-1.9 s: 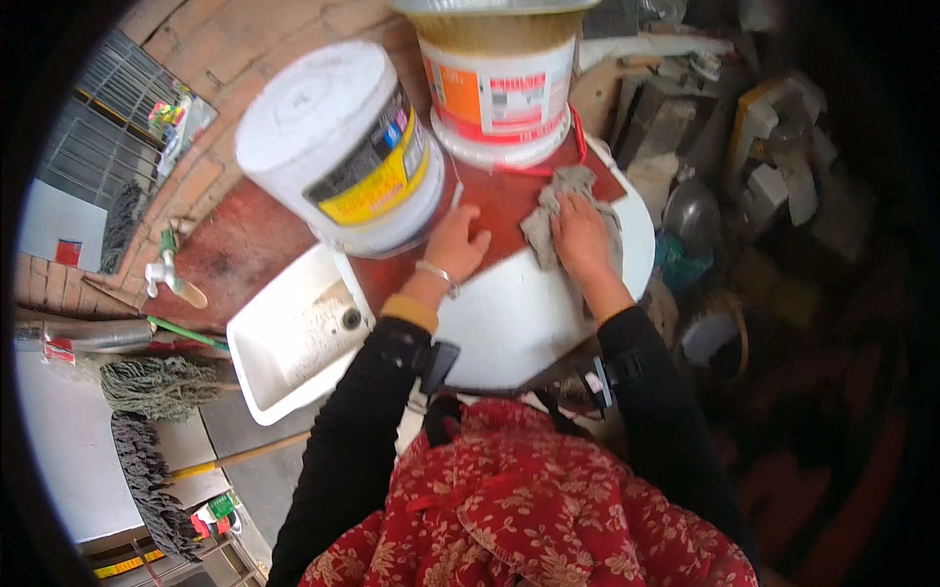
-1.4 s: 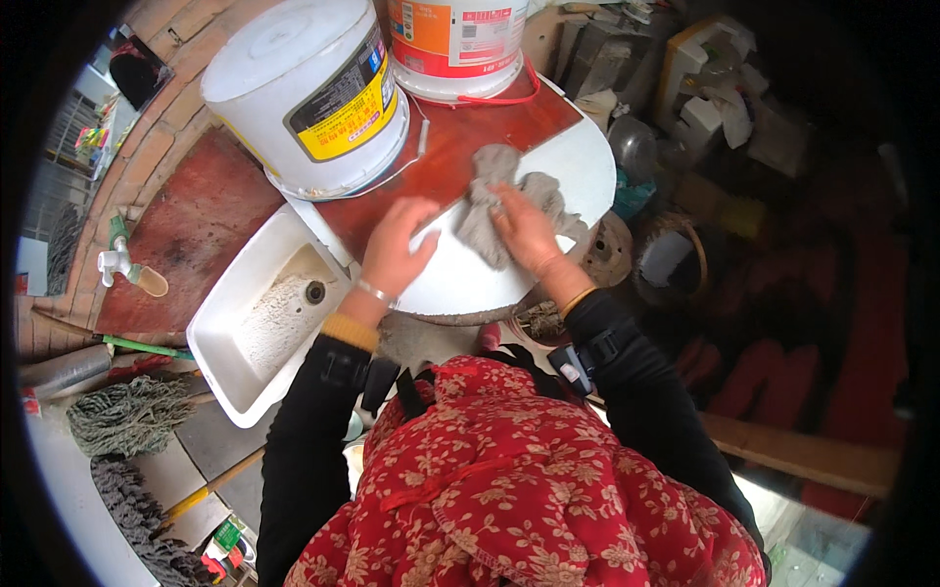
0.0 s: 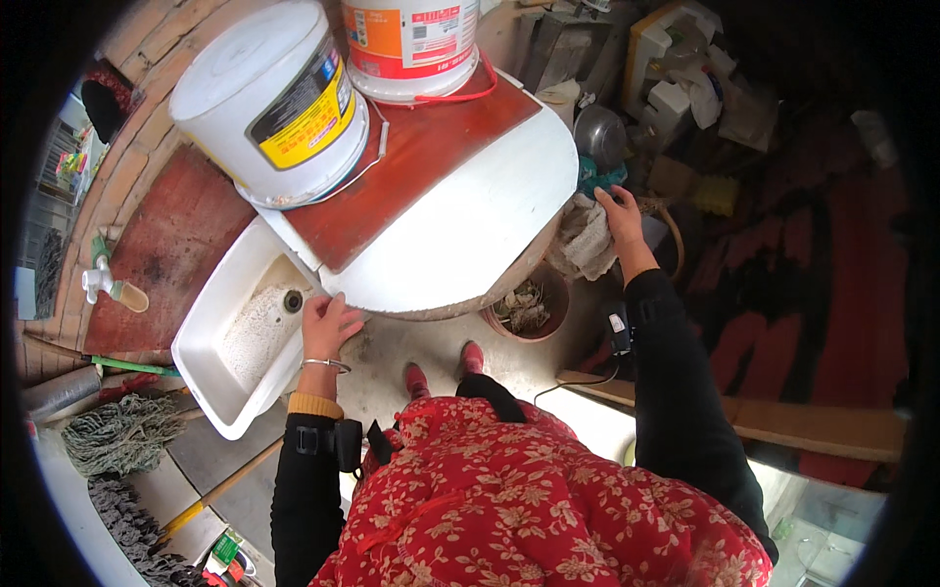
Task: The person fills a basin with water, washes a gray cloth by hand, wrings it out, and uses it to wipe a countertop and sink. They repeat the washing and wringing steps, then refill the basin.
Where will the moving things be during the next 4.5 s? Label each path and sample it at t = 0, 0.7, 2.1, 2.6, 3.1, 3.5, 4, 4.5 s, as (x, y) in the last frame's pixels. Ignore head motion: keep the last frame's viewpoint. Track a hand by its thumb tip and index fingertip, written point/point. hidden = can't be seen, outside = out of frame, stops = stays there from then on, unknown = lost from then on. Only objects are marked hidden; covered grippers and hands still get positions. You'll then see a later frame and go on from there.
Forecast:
gray cloth: (587, 238) (580, 215) (351, 402) (325, 359) (306, 311) (226, 422) (276, 346) (309, 372)
left hand: (338, 294)/(334, 299) (341, 283)/(338, 293) (331, 380)/(358, 368) (292, 430)/(293, 414) (310, 482)/(316, 475) (310, 506)/(313, 498) (300, 488)/(305, 480) (306, 492)/(310, 485)
right hand: (598, 190)/(610, 188) (573, 168)/(579, 155) (335, 382)/(317, 356) (318, 348)/(312, 326) (316, 329)/(290, 320) (241, 443)/(223, 444) (300, 367)/(282, 374) (319, 370)/(287, 360)

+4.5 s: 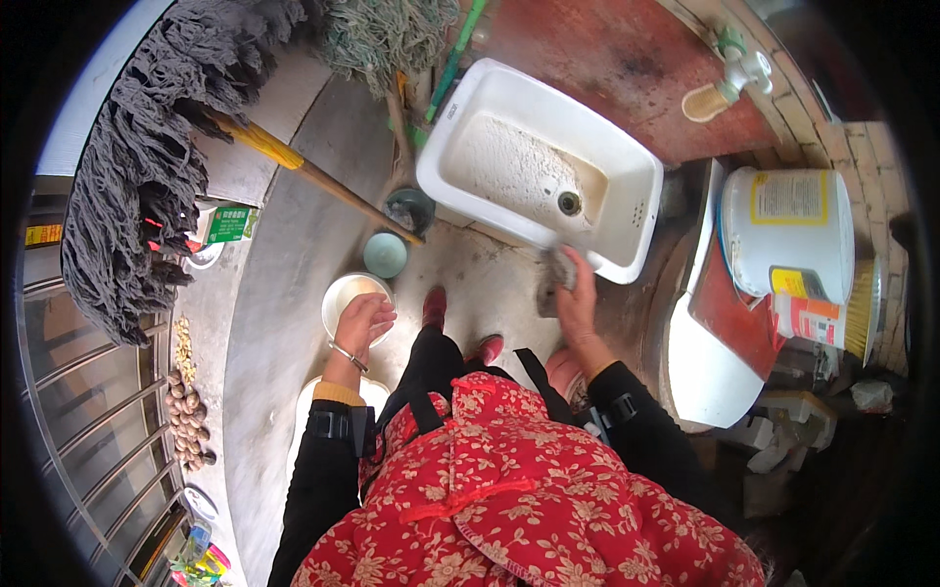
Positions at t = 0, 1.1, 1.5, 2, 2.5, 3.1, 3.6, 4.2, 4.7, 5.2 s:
gray cloth: (558, 277) (435, 153) (564, 189) (644, 177) (619, 245) (586, 294) (498, 250) (565, 260) (428, 205) (550, 258)
left hand: (377, 300)/(384, 298) (376, 234)/(375, 229) (441, 159)/(412, 142) (433, 157)/(416, 140) (438, 157)/(422, 144) (437, 157)/(419, 143) (440, 154)/(422, 141) (390, 336)/(387, 336) (380, 384)/(380, 379) (384, 379)/(386, 374)
right hand: (561, 286)/(565, 248) (436, 182)/(422, 168) (574, 205)/(578, 176) (642, 199)/(646, 175) (633, 252)/(637, 229) (612, 297)/(599, 278) (528, 242)/(510, 226) (594, 255)/(578, 242) (452, 198)/(435, 190) (581, 255)/(565, 245)

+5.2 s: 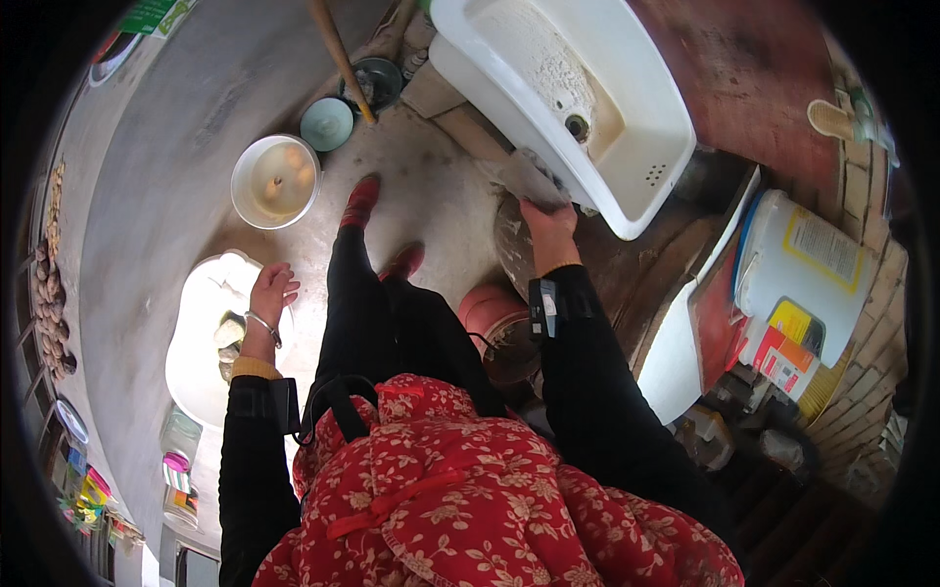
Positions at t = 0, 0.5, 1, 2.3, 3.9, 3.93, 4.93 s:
gray cloth: (529, 179) (577, 214) (522, 185) (484, 266) (371, 474) (369, 477) (347, 511)
left hand: (284, 271)/(287, 265) (302, 255)/(304, 250) (290, 244)/(293, 241) (484, 204)/(469, 204) (416, 490)/(403, 480) (415, 490)/(401, 480) (382, 517)/(371, 507)
right hand: (567, 189)/(551, 172) (611, 231)/(606, 205) (554, 190)/(547, 170) (541, 275)/(512, 247) (349, 510)/(361, 497) (349, 513)/(361, 500) (326, 533)/(327, 523)

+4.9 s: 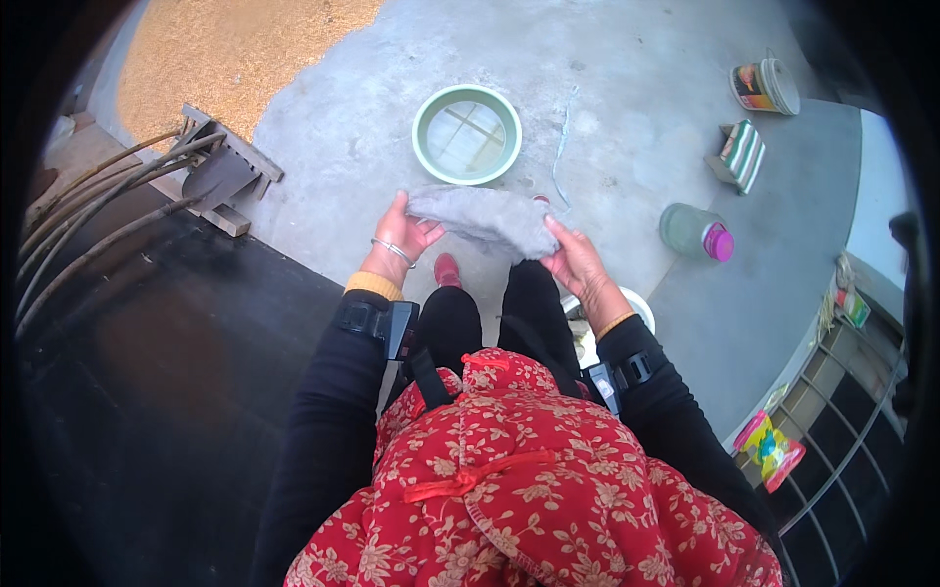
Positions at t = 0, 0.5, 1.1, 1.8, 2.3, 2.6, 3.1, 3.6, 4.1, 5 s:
gray cloth: (482, 217) (482, 157) (462, 128) (456, 148) (457, 127) (464, 139) (458, 133) (474, 138) (457, 136) (467, 134)
left hand: (403, 191)/(428, 194) (405, 149)/(419, 153) (436, 140)/(424, 156) (427, 134)/(425, 153) (427, 127)/(428, 147) (429, 124)/(442, 136) (458, 134)/(464, 135) (459, 125)/(464, 134) (431, 125)/(426, 140) (448, 126)/(466, 134)
right hand: (545, 222)/(535, 216) (529, 144)/(534, 148) (483, 154)/(493, 128) (478, 156)/(486, 142) (470, 144)/(473, 136) (477, 135)/(473, 127) (457, 139)/(457, 131) (491, 126)/(494, 134) (484, 157)/(493, 143) (484, 130)/(483, 121)

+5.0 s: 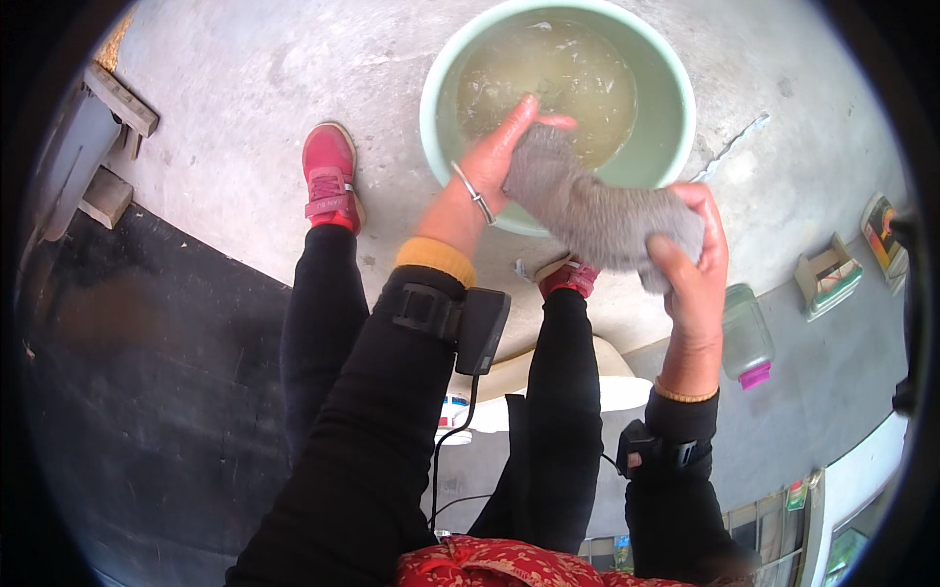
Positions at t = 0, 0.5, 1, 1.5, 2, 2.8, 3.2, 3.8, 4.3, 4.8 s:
gray cloth: (595, 210) (592, 141) (549, 100) (516, 104) (580, 234) (596, 141) (563, 102) (577, 131) (478, 129) (551, 149)
left hand: (535, 99)/(562, 114) (572, 128)/(583, 129) (510, 71)/(471, 58) (495, 85)/(461, 81) (530, 90)/(520, 104) (567, 128)/(577, 135) (537, 99)/(497, 75) (486, 126)/(475, 147) (396, 186)/(398, 180) (414, 168)/(417, 163)
right hand: (647, 245)/(655, 198) (596, 134)/(602, 120) (589, 114)/(620, 94) (548, 156)/(555, 124) (598, 315)/(626, 260) (597, 115)/(599, 114) (621, 99)/(620, 100) (581, 163)/(582, 123) (454, 198)/(449, 167) (587, 179)/(584, 159)

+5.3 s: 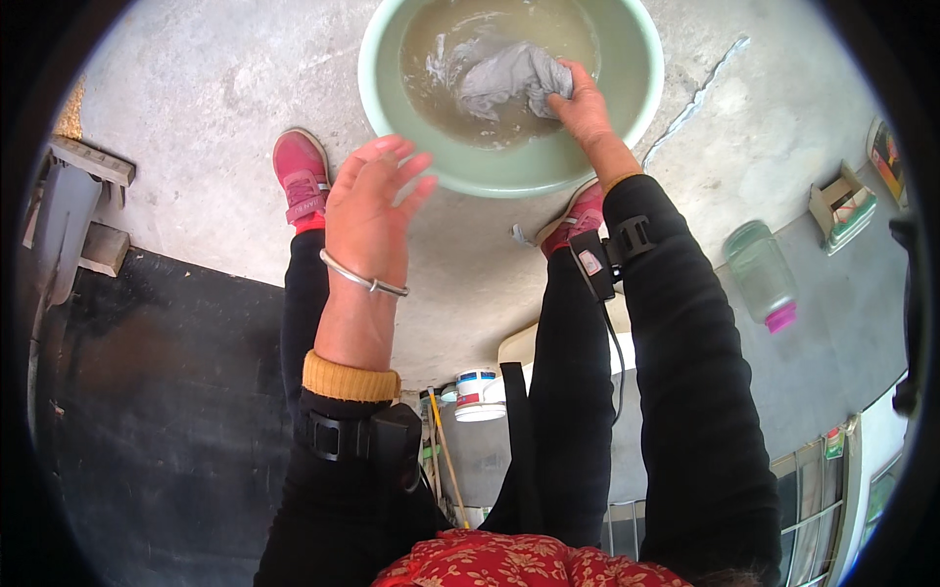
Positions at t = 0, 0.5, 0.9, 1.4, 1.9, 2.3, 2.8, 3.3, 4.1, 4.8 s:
gray cloth: (510, 78) (517, 144) (527, 161) (518, 121) (498, 71) (497, 193) (528, 165) (540, 151) (532, 121) (612, 169)
left hand: (388, 150)/(399, 141) (441, 103)/(431, 120) (469, 98)/(496, 107) (494, 102)/(500, 103) (456, 90)/(427, 107) (466, 91)/(495, 104) (534, 152)/(542, 144) (515, 119)/(584, 128) (550, 168)/(500, 112) (577, 151)/(654, 167)
right hand: (553, 86)/(562, 60) (557, 204)/(535, 158) (546, 204)/(569, 169) (535, 72)/(527, 77) (553, 79)/(541, 76) (524, 268)/(519, 237) (538, 83)/(521, 90) (554, 57)/(528, 71) (517, 87)/(530, 85) (725, 96)/(628, 46)

